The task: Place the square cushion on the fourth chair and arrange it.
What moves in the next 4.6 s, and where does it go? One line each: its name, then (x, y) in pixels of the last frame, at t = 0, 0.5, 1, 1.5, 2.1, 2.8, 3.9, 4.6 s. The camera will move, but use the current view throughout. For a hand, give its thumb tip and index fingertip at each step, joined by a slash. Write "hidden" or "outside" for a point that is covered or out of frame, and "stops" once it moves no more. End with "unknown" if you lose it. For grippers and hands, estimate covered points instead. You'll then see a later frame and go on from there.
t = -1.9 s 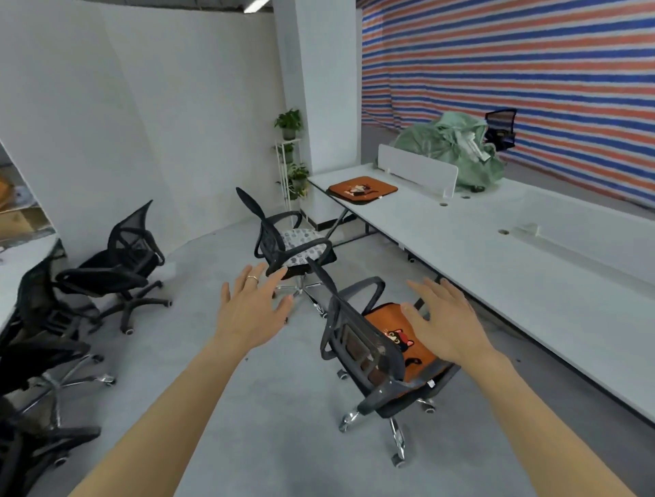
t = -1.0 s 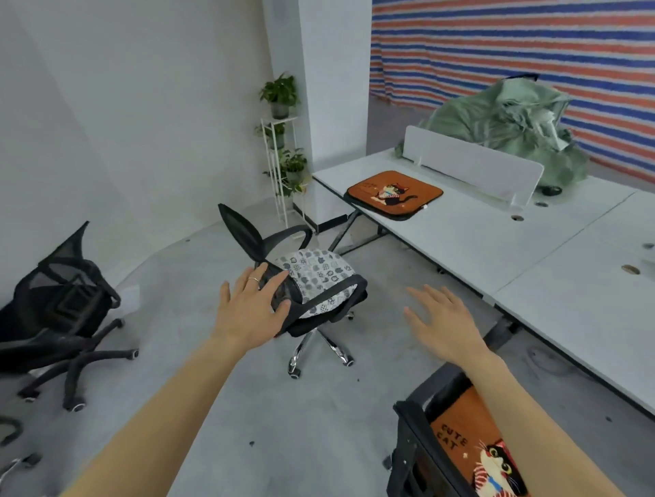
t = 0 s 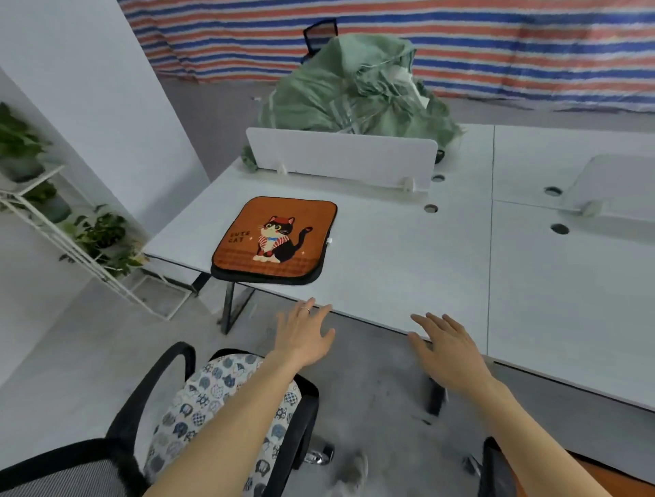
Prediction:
orange square cat cushion: (276, 237) (276, 237) (276, 234) (319, 212) (370, 260) (372, 276) outside hidden
left hand: (333, 326)/(329, 301) (317, 280)/(311, 264) (300, 273)/(302, 262) (340, 212)/(348, 201) (371, 256)/(371, 266) (329, 240)/(327, 249) outside unknown
right hand: (413, 333)/(414, 313) (396, 296)/(403, 288) (385, 281)/(395, 266) (386, 229)/(391, 255) (414, 277)/(411, 270) (422, 288)/(428, 283) unknown

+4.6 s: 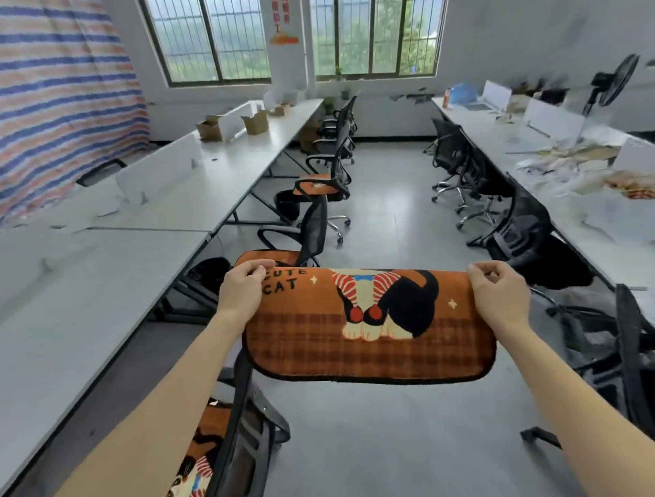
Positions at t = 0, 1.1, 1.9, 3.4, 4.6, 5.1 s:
orange square cat cushion: (369, 307) (400, 166) (389, 117) (364, 76) (328, 113) (324, 126)
left hand: (258, 263)/(276, 263) (355, 148)/(361, 149) (358, 107)/(362, 107) (344, 71)/(347, 70) (316, 115)/(314, 119) (318, 130)/(319, 130)
right hand: (472, 263)/(471, 267) (446, 150)/(446, 155) (419, 105)/(420, 109) (382, 67)/(381, 69) (331, 108)/(330, 110) (325, 122)/(322, 124)

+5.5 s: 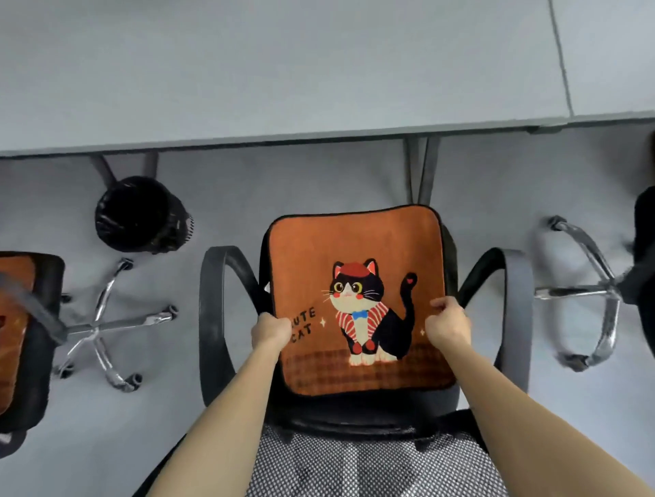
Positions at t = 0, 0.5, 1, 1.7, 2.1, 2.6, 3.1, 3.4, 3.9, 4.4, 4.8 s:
left hand: (279, 323)/(278, 322) (278, 337)/(274, 338) (300, 319)/(284, 292) (324, 304)/(311, 273) (336, 266)/(330, 235) (321, 274)/(300, 248) (309, 410)/(326, 334) (301, 407)/(324, 336) (313, 357)/(318, 322) (271, 325)/(271, 324) (267, 314)/(267, 316)
right hand: (438, 320)/(432, 304) (440, 332)/(437, 314) (428, 318)/(439, 308) (401, 294)/(430, 272) (367, 247)/(376, 221) (387, 264)/(420, 243) (382, 396)/(424, 332) (381, 393)/(421, 328) (404, 343)/(440, 326) (450, 343)/(456, 343) (449, 335)/(449, 336)

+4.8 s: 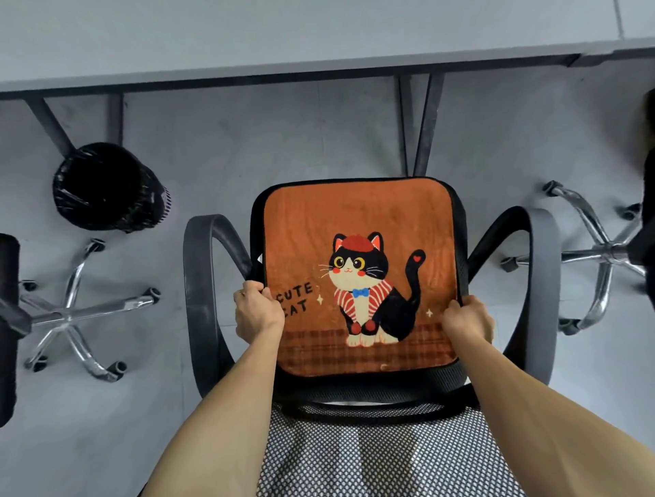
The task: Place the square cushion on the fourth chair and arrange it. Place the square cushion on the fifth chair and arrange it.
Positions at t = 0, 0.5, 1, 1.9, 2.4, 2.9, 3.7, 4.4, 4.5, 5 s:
orange square cat cushion: (361, 277) (361, 276) (361, 275) (361, 276) (361, 277) (361, 279) (318, 278) (318, 278) (318, 278) hidden
left hand: (261, 289)/(262, 291) (261, 285)/(262, 289) (262, 285)/(263, 288) (261, 284)/(263, 286) (264, 286)/(261, 285) (288, 309)/(272, 295) unknown
right hand: (461, 303)/(460, 303) (458, 301)/(461, 301) (457, 301)/(463, 299) (456, 306)/(463, 304) (453, 309)/(465, 300) (421, 320)/(438, 304) unknown

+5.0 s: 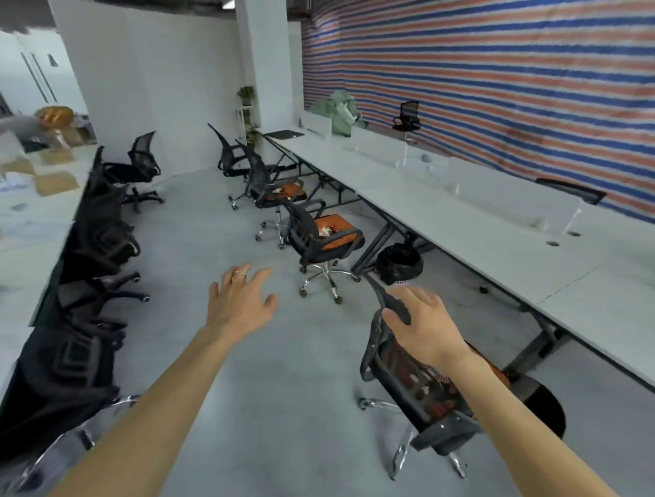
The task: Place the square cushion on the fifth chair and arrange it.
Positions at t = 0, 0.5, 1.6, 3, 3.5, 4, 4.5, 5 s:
left hand: (272, 294)/(269, 267) (246, 240)/(242, 227) (199, 147)/(199, 140) (200, 113)/(201, 108) (212, 110)/(213, 107) (236, 111)/(238, 108) (263, 115)/(266, 113) (275, 128)/(278, 128)
right hand: (387, 311)/(388, 292) (312, 242)/(314, 232) (239, 141)/(242, 138) (224, 113)/(228, 111) (234, 109)/(238, 108) (250, 110)/(255, 110) (271, 113)/(276, 113) (285, 127)/(290, 129)

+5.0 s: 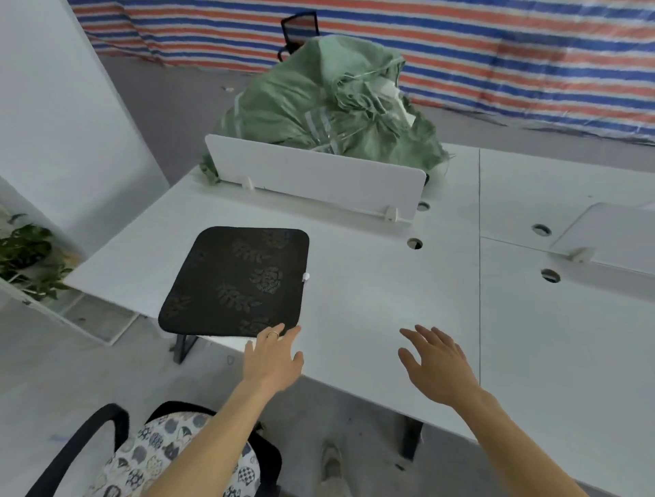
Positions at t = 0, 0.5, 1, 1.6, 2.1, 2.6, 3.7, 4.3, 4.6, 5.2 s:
orange square cat cushion with black underside: (238, 281) (238, 281) (239, 275) (305, 256) (317, 281) (312, 288) (319, 291) (388, 257) (474, 288) outside
left hand: (299, 348)/(297, 321) (295, 316)/(284, 293) (285, 308)/(276, 292) (319, 240)/(325, 238) (269, 285)/(268, 281) (276, 301)/(264, 277) (255, 277)/(248, 277) (321, 205)/(322, 208) (409, 213)/(412, 219) outside
right hand: (403, 346)/(402, 325) (381, 325)/(386, 315) (372, 307)/(380, 291) (368, 312)/(387, 292) (374, 316)/(390, 294) (385, 305)/(392, 294) (383, 274)/(393, 275) (478, 239)/(482, 249) (608, 303)/(600, 301) unknown

